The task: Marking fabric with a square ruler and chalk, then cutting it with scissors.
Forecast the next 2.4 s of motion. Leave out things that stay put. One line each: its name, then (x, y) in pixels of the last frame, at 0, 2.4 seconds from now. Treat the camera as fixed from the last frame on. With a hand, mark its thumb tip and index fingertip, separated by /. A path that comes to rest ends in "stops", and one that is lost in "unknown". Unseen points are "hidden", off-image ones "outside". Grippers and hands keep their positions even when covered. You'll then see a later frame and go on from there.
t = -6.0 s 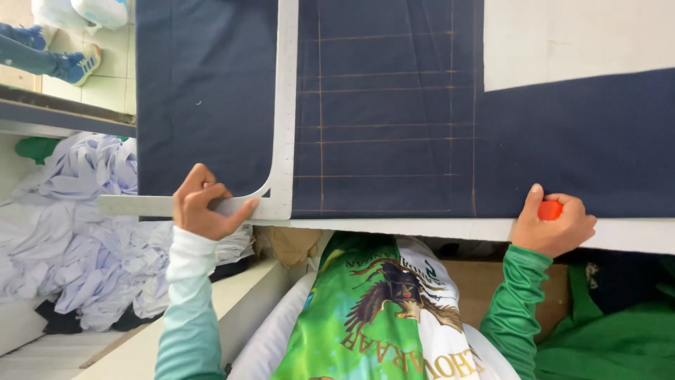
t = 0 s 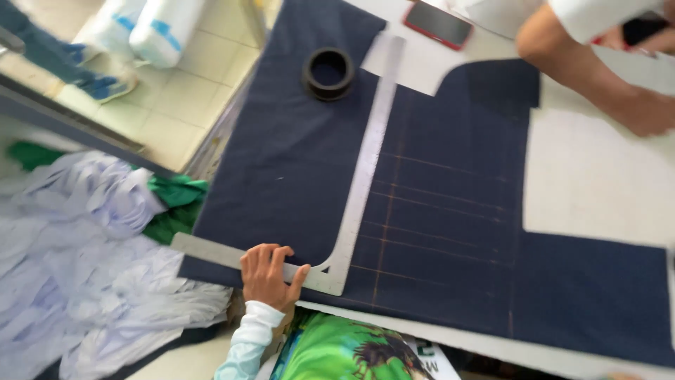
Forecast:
metal L-shaped square ruler: (354, 206) (343, 194)
left hand: (307, 265)/(290, 256) (291, 263)/(273, 260)
right hand: (632, 356)/(657, 367) outside

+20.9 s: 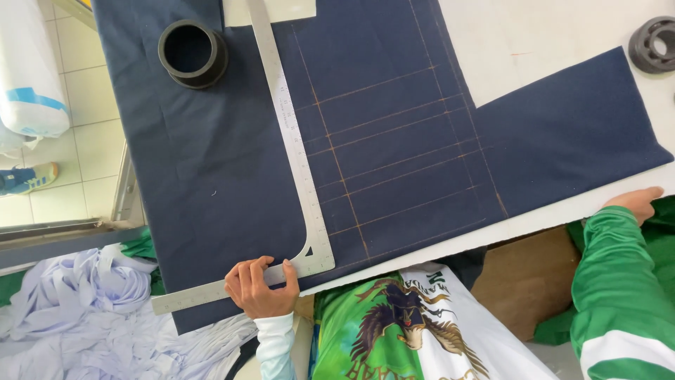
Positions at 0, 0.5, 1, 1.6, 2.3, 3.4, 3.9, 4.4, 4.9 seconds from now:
black-handled scissors: outside outside outside outside outside outside outside outside (673, 224)
left hand: (281, 261)/(271, 262) (283, 262)/(272, 269) (290, 263)/(277, 256) (329, 200)/(320, 194) (320, 239)/(314, 230) (368, 205)/(365, 203) (480, 188)/(480, 184) (485, 204)/(478, 194) (474, 210)/(472, 199)
right hand: (666, 191)/(636, 200) (663, 193)/(634, 206) (652, 200)/(617, 199) (478, 295)/(474, 301) (454, 284)/(457, 283) outside outside outside outside

